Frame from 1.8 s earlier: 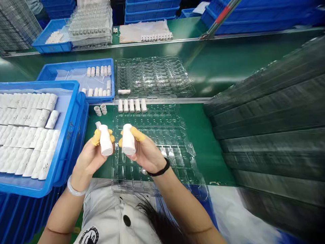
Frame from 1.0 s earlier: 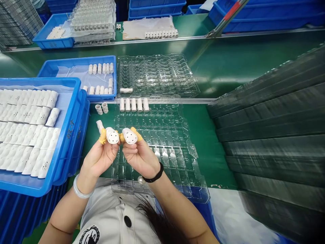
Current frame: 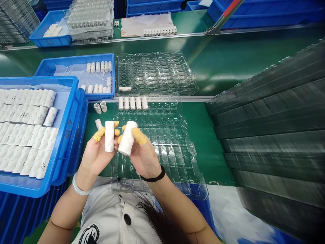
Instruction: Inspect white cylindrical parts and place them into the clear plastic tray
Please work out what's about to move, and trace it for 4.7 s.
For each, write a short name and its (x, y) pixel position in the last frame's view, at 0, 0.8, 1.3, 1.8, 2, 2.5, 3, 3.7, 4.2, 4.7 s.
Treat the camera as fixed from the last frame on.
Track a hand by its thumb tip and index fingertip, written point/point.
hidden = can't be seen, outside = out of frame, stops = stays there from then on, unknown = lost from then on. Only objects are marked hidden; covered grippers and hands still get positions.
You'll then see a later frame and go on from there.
white cylindrical part: (109, 136) (107, 135) (106, 136) (106, 134) (107, 134) (107, 135) (108, 135) (110, 133) (117, 134) (131, 128)
white cylindrical part: (127, 138) (129, 135) (129, 137) (129, 137) (128, 136) (128, 136) (129, 136) (131, 133) (135, 134) (143, 131)
left hand: (105, 126)/(117, 122) (103, 124)/(112, 129) (104, 123)/(114, 123) (101, 122)/(112, 123) (103, 122)/(113, 123) (103, 120)/(118, 125) (104, 121)/(117, 124) (108, 125)/(117, 123) (111, 122)/(125, 124) (132, 124)/(134, 123)
right hand: (131, 126)/(122, 130) (130, 122)/(120, 128) (130, 123)/(120, 128) (131, 125)/(122, 130) (132, 123)/(119, 129) (131, 125)/(119, 128) (133, 123)/(122, 126) (136, 125)/(128, 122) (135, 129)/(133, 125) (147, 125)/(143, 123)

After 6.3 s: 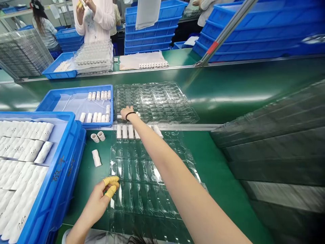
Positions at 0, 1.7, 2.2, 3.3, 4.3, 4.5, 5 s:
white cylindrical part: (122, 117) (158, 132) (160, 136) stops
white cylindrical part: hidden hidden hidden (83, 209) (89, 211) stops
white cylindrical part: (44, 152) (44, 152) (51, 146) (103, 218) (107, 217) (108, 215) (107, 211)
left hand: (118, 186)/(119, 180) outside (54, 153)/(49, 143) (87, 225)/(85, 184) (91, 214)/(93, 199) stops
right hand: (119, 117)/(120, 113) (155, 132)/(157, 127) (132, 160)/(131, 154) (88, 228)/(89, 214) (94, 221)/(92, 207) (95, 221)/(93, 205) (98, 216)/(94, 200)

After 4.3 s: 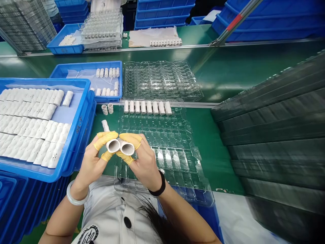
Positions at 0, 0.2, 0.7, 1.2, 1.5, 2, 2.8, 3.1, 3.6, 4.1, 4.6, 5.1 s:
white cylindrical part: (113, 146) (114, 146) (113, 145) (112, 143) (113, 143) (112, 144) (112, 145) (115, 140) (116, 139) (115, 139) (112, 139) (112, 138)
white cylindrical part: (127, 149) (128, 148) (127, 147) (127, 145) (127, 145) (126, 145) (132, 144) (133, 139) stops
left hand: (114, 149)/(117, 136) (115, 149)/(118, 136) (115, 149)/(118, 136) (116, 147)/(117, 135) (115, 146)/(118, 135) (114, 147)/(116, 135) (106, 131)/(116, 137) (110, 131)/(118, 135) (108, 132)/(117, 133) (106, 136)/(115, 132) (109, 130)/(119, 127) (108, 126)/(119, 129)
right hand: (118, 151)/(118, 139) (119, 150)/(118, 138) (120, 149)/(118, 137) (119, 149)/(119, 135) (121, 147)/(119, 134) (119, 147)/(118, 136) (132, 131)/(125, 139) (132, 128)/(130, 137) (132, 130)/(131, 138) (131, 132)/(129, 136) (134, 128)/(125, 132) (137, 127)/(122, 128)

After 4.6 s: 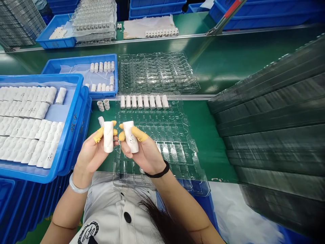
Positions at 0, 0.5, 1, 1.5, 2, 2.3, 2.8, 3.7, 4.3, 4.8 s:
left hand: (104, 127)/(114, 124) (103, 123)/(114, 125) (106, 125)/(113, 127) (104, 124)/(115, 125) (107, 124)/(112, 123) (104, 121)/(112, 123) (101, 120)/(116, 125) (109, 127)/(115, 124) (109, 133)/(116, 125) (111, 136)/(116, 126)
right hand: (130, 124)/(121, 128) (133, 122)/(117, 125) (133, 122)/(118, 126) (134, 121)/(119, 126) (134, 119)/(121, 127) (130, 126)/(122, 132) (128, 126)/(121, 138) (129, 128)/(122, 135) (129, 124)/(118, 130) (128, 124)/(118, 130)

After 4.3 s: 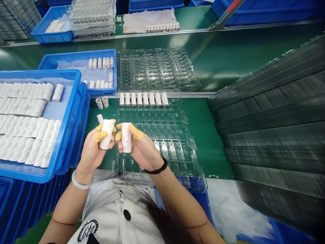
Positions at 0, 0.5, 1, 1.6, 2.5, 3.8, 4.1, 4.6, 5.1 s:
white cylindrical part: (107, 134) (107, 134) (108, 133) (108, 132) (109, 131) (109, 131) (110, 131) (116, 129) (128, 127)
white cylindrical part: (126, 138) (127, 138) (127, 136) (127, 135) (129, 136) (128, 132) (128, 132) (132, 131) (138, 129)
left hand: (108, 132)/(115, 123) (110, 134)/(115, 124) (107, 125)/(115, 123) (105, 120)/(114, 122) (104, 120)/(115, 122) (104, 121)/(118, 120) (105, 122)/(119, 121) (116, 122)/(123, 120) (131, 127)/(133, 117)
right hand: (128, 122)/(117, 128) (128, 122)/(118, 128) (128, 122)/(119, 127) (132, 120)/(120, 124) (132, 118)/(121, 124) (134, 123)/(124, 120) (134, 123)/(123, 120) (138, 124)/(131, 120) (144, 122)/(137, 118)

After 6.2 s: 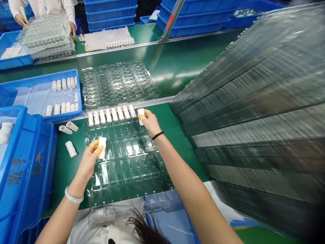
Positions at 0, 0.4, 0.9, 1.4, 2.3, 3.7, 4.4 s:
white cylindrical part: (120, 113) (120, 113) (120, 113) (123, 114) (139, 112) (134, 111) (132, 111)
white cylindrical part: (126, 113) (126, 113) (126, 113) (129, 113) (152, 111) (148, 110) (144, 110)
white cylindrical part: (133, 111) (133, 111) (133, 111) (136, 112) (164, 110) (163, 109) (158, 108)
white cylindrical part: (102, 148) (98, 149) (83, 147) (83, 148) (67, 174) (60, 169) (66, 169)
white cylindrical part: (141, 116) (139, 107) (141, 111) (146, 111) (184, 108) (179, 108) (173, 106)
left hand: (105, 145)/(103, 141) (101, 146)/(99, 142) (85, 145)/(87, 142) (82, 144)/(86, 140) (63, 174)/(69, 163) (55, 166)/(60, 157) (63, 166)/(70, 156)
right hand: (138, 115)/(138, 112) (138, 109)/(140, 103) (146, 113)/(150, 110) (148, 117)/(152, 115) (172, 126)/(191, 116) (183, 131)/(198, 113) (174, 127)/(187, 112)

